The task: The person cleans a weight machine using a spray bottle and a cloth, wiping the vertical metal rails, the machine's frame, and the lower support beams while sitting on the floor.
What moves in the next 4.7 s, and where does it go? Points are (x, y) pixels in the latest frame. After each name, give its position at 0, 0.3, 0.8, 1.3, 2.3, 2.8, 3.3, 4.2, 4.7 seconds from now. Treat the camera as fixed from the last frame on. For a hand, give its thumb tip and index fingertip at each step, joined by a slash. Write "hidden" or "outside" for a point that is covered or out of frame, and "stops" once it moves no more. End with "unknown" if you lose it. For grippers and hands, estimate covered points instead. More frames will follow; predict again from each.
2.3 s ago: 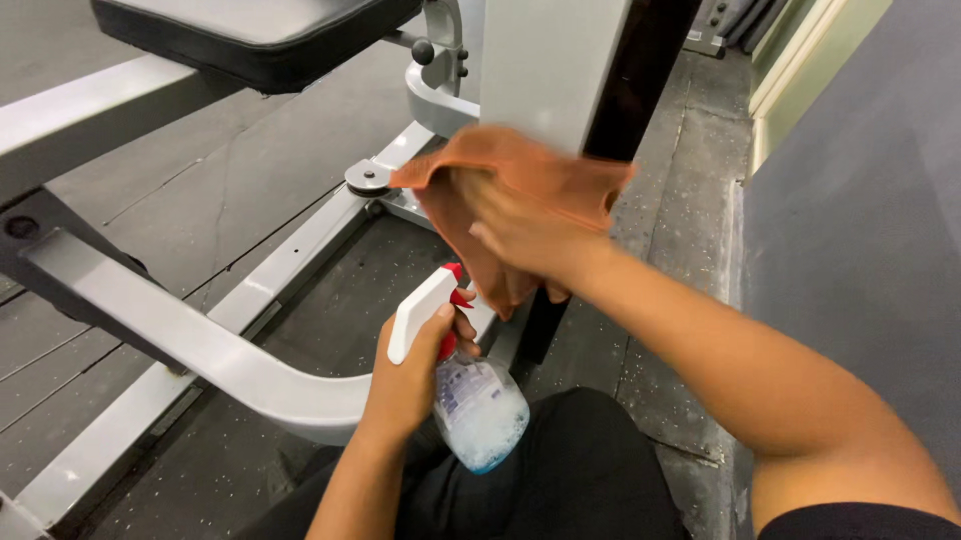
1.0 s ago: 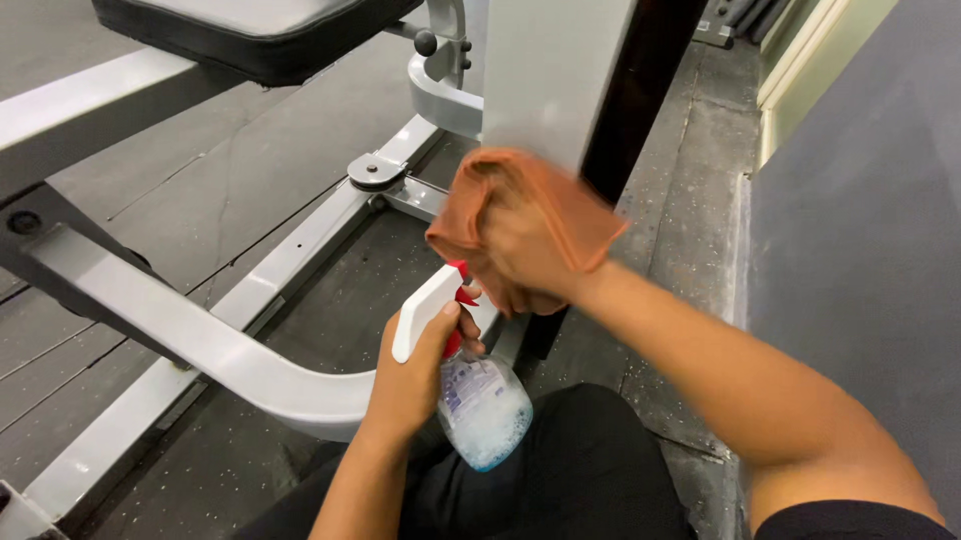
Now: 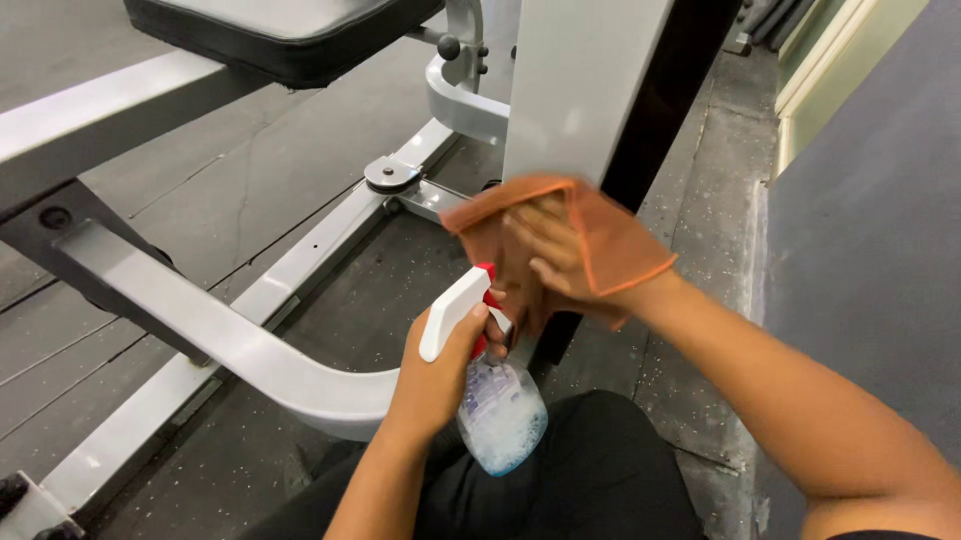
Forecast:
clear spray bottle with white and red trigger: (490, 384) (488, 386) (489, 384) (495, 382) (550, 400) (540, 399) (507, 461) (508, 440) (507, 445)
orange cleaning cloth: (553, 249) (513, 219) (547, 175) (584, 250) (656, 336) (675, 431) (553, 323) (531, 348) (537, 339)
left hand: (485, 307)/(505, 302) (479, 301)/(498, 329) (480, 306)/(503, 305) (503, 320)/(514, 307) (567, 367)/(559, 357) (559, 372)/(550, 369) (518, 429)/(518, 416) (510, 417)/(514, 403) (510, 423)/(515, 409)
right hand: (531, 262)/(518, 227) (487, 235)/(477, 205) (528, 185)/(512, 148) (575, 259)/(560, 237) (651, 325)/(621, 310) (671, 358)/(660, 338) (553, 284)/(568, 272) (518, 358)/(529, 335) (531, 338)/(560, 310)

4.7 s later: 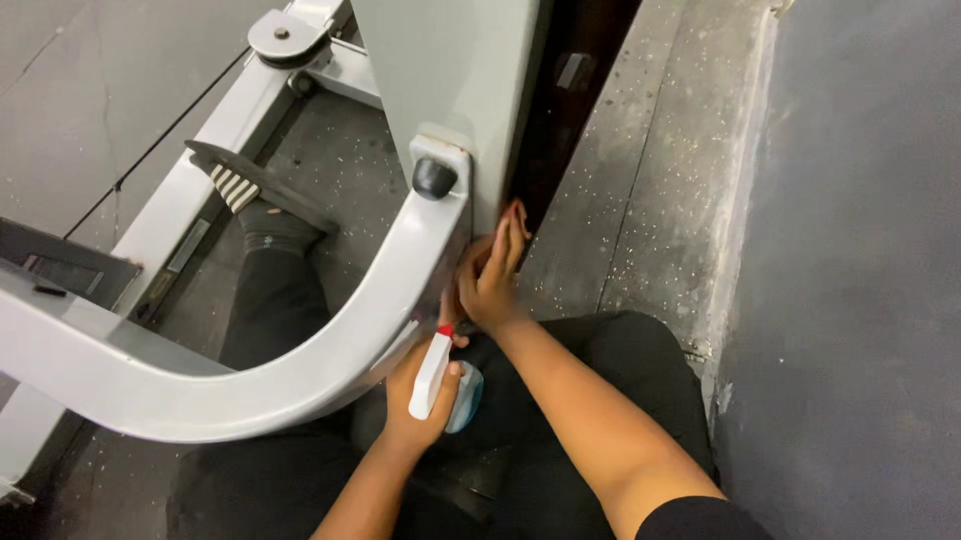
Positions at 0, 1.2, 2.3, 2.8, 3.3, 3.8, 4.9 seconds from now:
clear spray bottle with white and red trigger: (451, 387) (444, 382) (460, 376) (469, 385) (444, 380) (433, 368) (427, 373)
orange cleaning cloth: (483, 255) (495, 223) (478, 288) (536, 260) (490, 242) (521, 181) (497, 240)
left hand: (452, 364)/(460, 343) (454, 350)/(454, 315) (473, 353)/(481, 344) (489, 376)/(458, 305) (455, 360)/(439, 314) (432, 333)/(449, 337) (443, 320)/(435, 331)
right hand: (478, 252)/(508, 219) (474, 233)/(523, 191) (471, 287)/(460, 289) (543, 238)/(505, 220) (452, 271)/(464, 246) (502, 197)/(500, 175) (463, 278)/(477, 265)

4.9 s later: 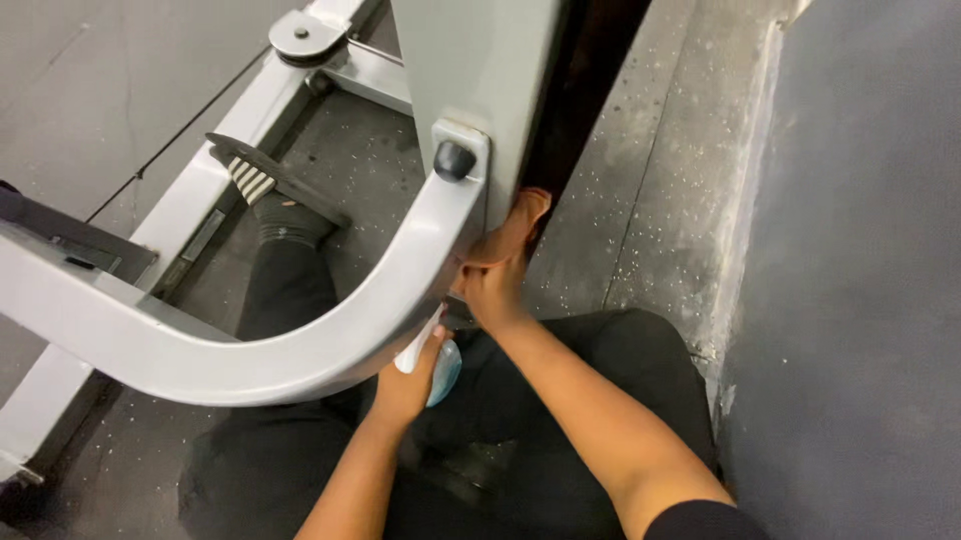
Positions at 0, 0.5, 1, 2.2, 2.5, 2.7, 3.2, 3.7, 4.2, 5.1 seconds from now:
clear spray bottle with white and red trigger: (434, 360) (437, 335) (445, 354) (432, 380) (434, 380) (438, 378) (438, 379) (434, 379) stops
orange cleaning cloth: (506, 235) (504, 236) (520, 212) (514, 216) (501, 244) (532, 248) (513, 258) (485, 266) (471, 305) (489, 267)
left hand: (452, 307)/(443, 320) (467, 319)/(441, 312) (462, 328)/(449, 311) (448, 302)/(412, 301) (449, 304)/(420, 296) (459, 295)/(440, 306) (465, 312)/(450, 332) (456, 306)/(428, 314) (449, 309)/(436, 322) (449, 312)/(443, 331)
right hand: (471, 272)/(485, 259) (472, 260)/(479, 238) (488, 239)/(489, 219) (492, 235)/(493, 217) (497, 228)/(514, 208) (573, 207)/(567, 209) (463, 272)/(470, 279) (459, 275)/(462, 278) (473, 307)/(475, 297) (457, 292)/(456, 270)

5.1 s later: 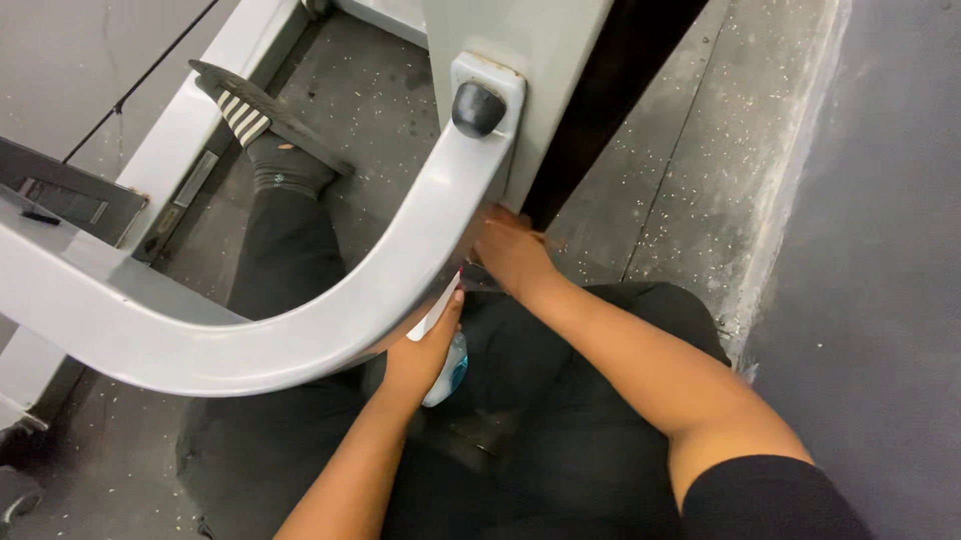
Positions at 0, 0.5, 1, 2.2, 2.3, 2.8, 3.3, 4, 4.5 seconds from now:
orange cleaning cloth: (508, 228) (513, 219) (501, 240) (490, 263) stops
left hand: (470, 285)/(462, 303) (469, 288)/(462, 304) (467, 288)/(458, 302) (452, 318)/(455, 280) (455, 303)/(452, 270) (459, 307)/(450, 274) (444, 329)/(458, 289) (457, 286)/(444, 273) (466, 315)/(450, 286)
right hand: (473, 254)/(472, 230) (490, 239)/(496, 219) (488, 252)/(493, 251) (486, 285)/(474, 265) (507, 292)/(482, 264) (492, 280)/(478, 259) (488, 281)/(477, 268) (494, 286)/(478, 258) (485, 299)/(464, 274)

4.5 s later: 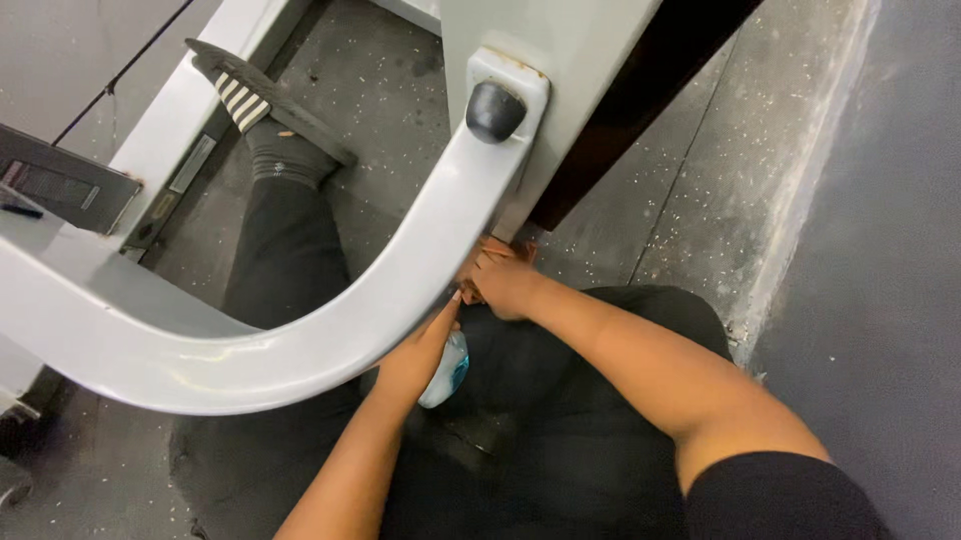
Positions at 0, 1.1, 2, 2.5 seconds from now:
clear spray bottle with white and red trigger: (446, 363) (444, 357) (448, 361) (542, 294)
orange cleaning cloth: (493, 258) (495, 234) (511, 240) hidden
left hand: (465, 320)/(450, 287) (477, 291)/(459, 289) (482, 279)/(458, 286) (577, 231)/(560, 221)
right hand: (486, 300)/(464, 272) (485, 242)/(492, 248) (469, 242)/(480, 253) (529, 284)/(534, 283)

